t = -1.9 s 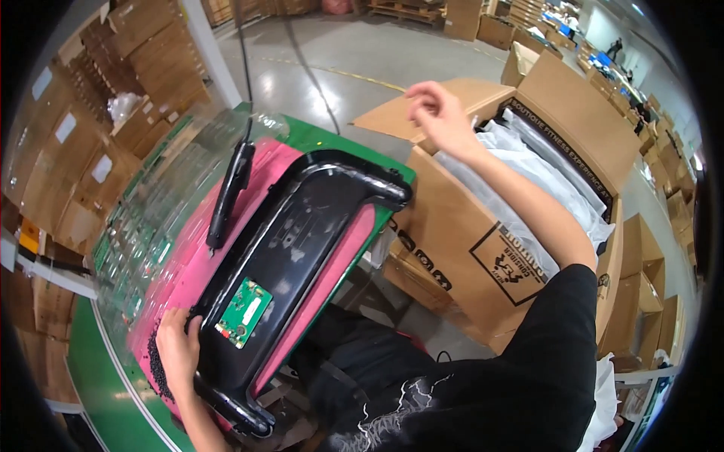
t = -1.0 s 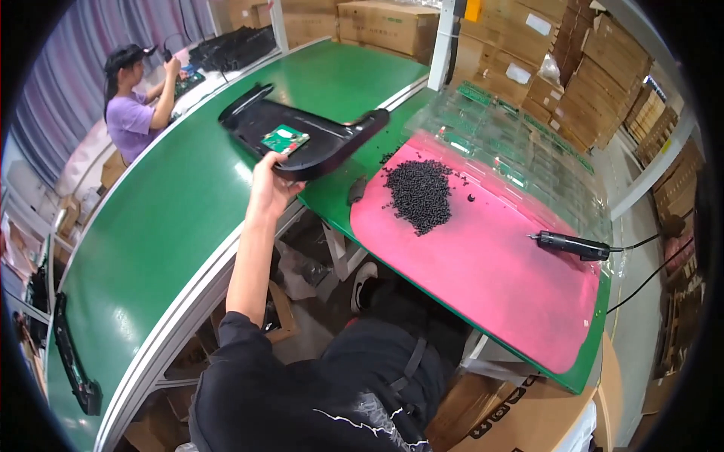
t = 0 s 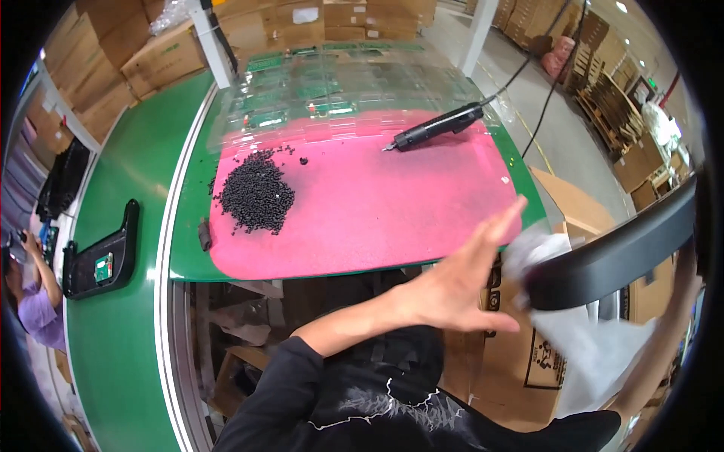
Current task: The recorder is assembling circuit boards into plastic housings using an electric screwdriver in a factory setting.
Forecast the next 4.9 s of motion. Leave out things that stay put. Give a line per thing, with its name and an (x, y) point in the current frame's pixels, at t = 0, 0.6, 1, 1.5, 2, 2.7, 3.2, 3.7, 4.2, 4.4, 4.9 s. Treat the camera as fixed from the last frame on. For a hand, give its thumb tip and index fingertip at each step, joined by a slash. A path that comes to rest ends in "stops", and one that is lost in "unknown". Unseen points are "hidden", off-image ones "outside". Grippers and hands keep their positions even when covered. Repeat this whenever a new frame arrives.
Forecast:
black plastic housing: hidden (412, 213) (395, 209) (392, 215) (391, 225) stops
green circuit board: hidden hidden hidden (267, 64) (322, 121) (369, 192) (376, 180) (381, 181) (346, 178) stops
black electric screwdriver: (437, 127) (437, 127) (437, 127) (437, 127) (437, 127) (437, 127) (437, 127) (437, 127) (437, 127) (448, 136) (401, 97)
translucent white plastic bag: (547, 289) (485, 294) stops
left hand: (504, 318)/(512, 210) (308, 205)/(308, 201) (337, 175)/(329, 158) (340, 181)/(336, 171) (300, 154)/(304, 106) (344, 236)/(351, 195) (351, 226)/(353, 186) (355, 229)/(359, 186) (309, 161)/(306, 151) (284, 162)/(285, 150) (287, 164)/(290, 160)

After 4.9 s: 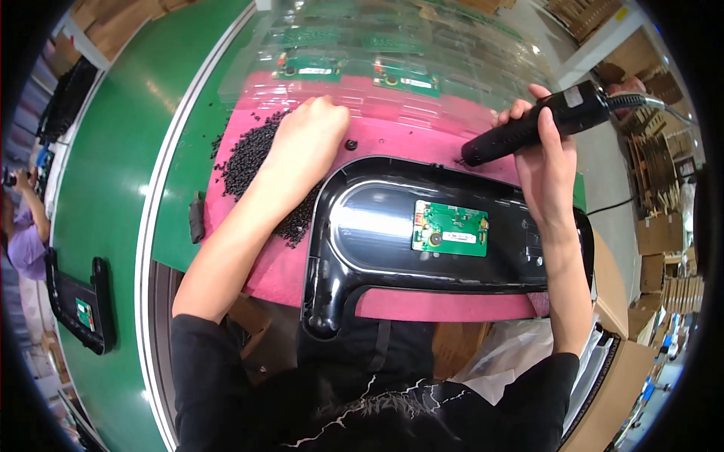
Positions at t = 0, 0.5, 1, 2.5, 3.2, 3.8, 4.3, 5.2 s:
black electric screwdriver: (534, 124) (559, 196) (545, 207) (554, 180) (457, 240) (464, 224) (480, 193) (462, 236)
left hand: (329, 128)/(333, 123) (403, 166)/(405, 155) (423, 215)/(426, 201) (378, 235)/(422, 228) (420, 232)/(435, 213) (407, 203)/(429, 188) (400, 205)/(433, 188) (409, 223)/(433, 194)
right hand: (546, 114)/(532, 90) (637, 216)/(613, 149) (616, 294)/(614, 209) (615, 196)/(570, 163) (648, 328)/(621, 228) (582, 238)/(519, 167) (528, 187)/(487, 157) (592, 238)/(540, 185)

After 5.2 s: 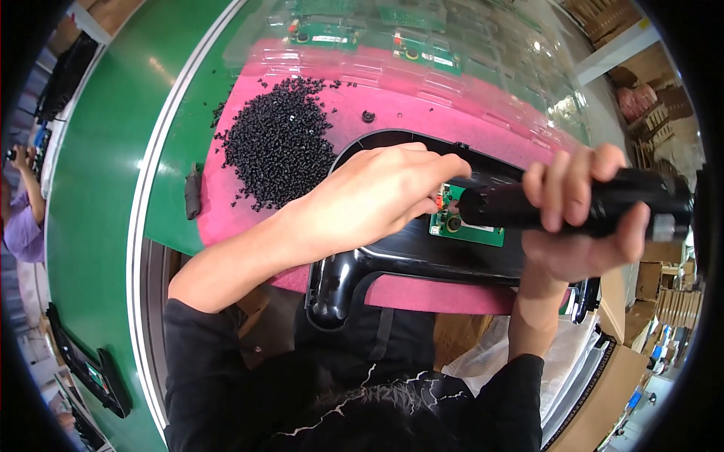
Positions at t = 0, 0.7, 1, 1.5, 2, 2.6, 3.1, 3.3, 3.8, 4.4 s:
black plastic housing: (452, 224) (452, 224) (452, 224) (452, 224) (452, 224) (452, 224) (466, 224) (461, 224) (460, 224) (458, 248)
green circuit board: (466, 220) (466, 220) (466, 220) (466, 220) (466, 220) (466, 220) (466, 220) (466, 220) (466, 220) (469, 247)
black electric screwdriver: (575, 205) (586, 251) (578, 249) (571, 244) (566, 246) (610, 286) (606, 258) (604, 258) (605, 246) (583, 159)
left hand: (437, 200)/(468, 168) (448, 222)/(468, 198) (442, 212)/(449, 200) (446, 204)/(446, 190) (433, 217)/(438, 201) (452, 283)/(493, 179) (398, 136)/(417, 103) (410, 148)/(432, 121) (411, 170)/(435, 136) (411, 188)/(415, 166)
right hand: (647, 216)/(600, 163) (663, 308)/(639, 233) (657, 295)/(621, 220) (613, 276)/(564, 208) (615, 297)/(569, 213) (657, 346)/(654, 269) (647, 279)/(619, 222) (643, 277)/(615, 225) (632, 281)/(600, 220) (625, 173)/(612, 164)

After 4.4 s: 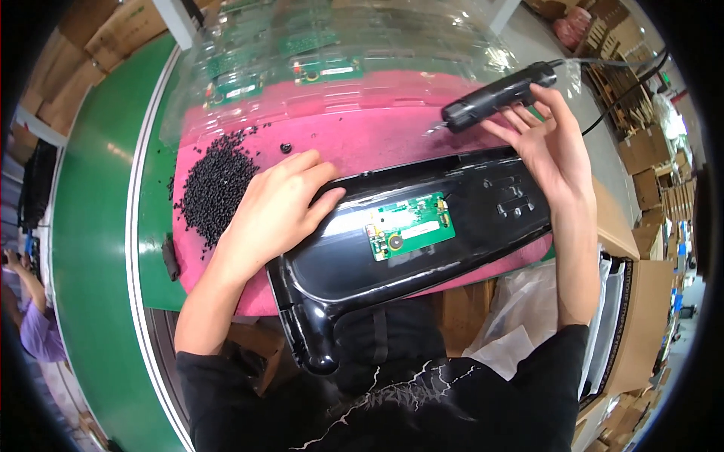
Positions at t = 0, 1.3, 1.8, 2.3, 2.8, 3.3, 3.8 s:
black plastic housing: (407, 232) (65, 216) (55, 263) stops
black plastic housing: hidden hidden (610, 316) (629, 205) (417, 207) (395, 217) (392, 222)
green circuit board: (411, 226) hidden (57, 273) stops
black electric screwdriver: (498, 97) (471, 107) stops
left hand: (335, 195)/(331, 176) (48, 262)/(54, 248) (68, 234)/(61, 210) (286, 271)/(301, 251) (301, 219)/(281, 221) (316, 173)/(305, 157) (312, 178)/(311, 161)
right hand: (539, 86)/(525, 86) (575, 312)/(575, 310) (625, 328)/(627, 327) (667, 248)/(662, 245) (542, 262)/(534, 247) (363, 10)/outside (343, 3)/outside

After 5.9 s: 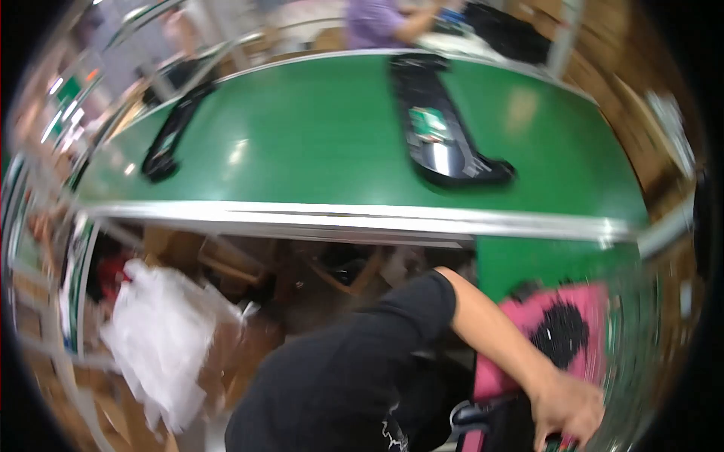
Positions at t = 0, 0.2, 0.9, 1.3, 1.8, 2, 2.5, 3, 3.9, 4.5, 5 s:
green circuit board: (560, 445) outside (524, 447) (522, 442) (512, 450) (527, 441) (530, 443) (539, 439) stops
left hand: outside/(569, 448) (528, 437)/(572, 427) (525, 430)/(557, 416) (524, 424)/(558, 412) (524, 428)/(556, 419) (532, 421)/(566, 411) (533, 423)/(568, 413) (539, 433)/(576, 411) (584, 325)/(588, 324) (591, 400)/(599, 400) (587, 410)/(587, 412)

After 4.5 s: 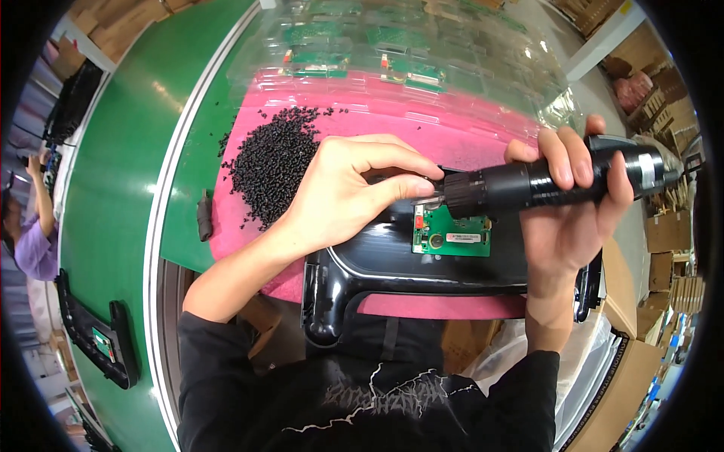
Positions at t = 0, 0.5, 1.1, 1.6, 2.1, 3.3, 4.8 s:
green circuit board: (451, 231) (451, 231) (451, 231) (451, 231) (454, 222) (452, 218) (448, 215)
black electric screwdriver: (554, 181) (559, 232) (561, 222) (570, 204) (570, 182) (563, 189) (527, 182)
left hand: (424, 188)/(435, 170) (438, 201)/(442, 194) (431, 208)/(443, 186) (423, 202)/(433, 191) (421, 233)/(425, 217) (420, 223)/(425, 212) (417, 182)/(414, 175)
right hand: (622, 159)/(598, 115) (631, 286)/(642, 218) (632, 277)/(641, 223) (645, 246)/(639, 191) (608, 179)/(581, 145) (610, 182)/(586, 153) (540, 173)/(531, 138)

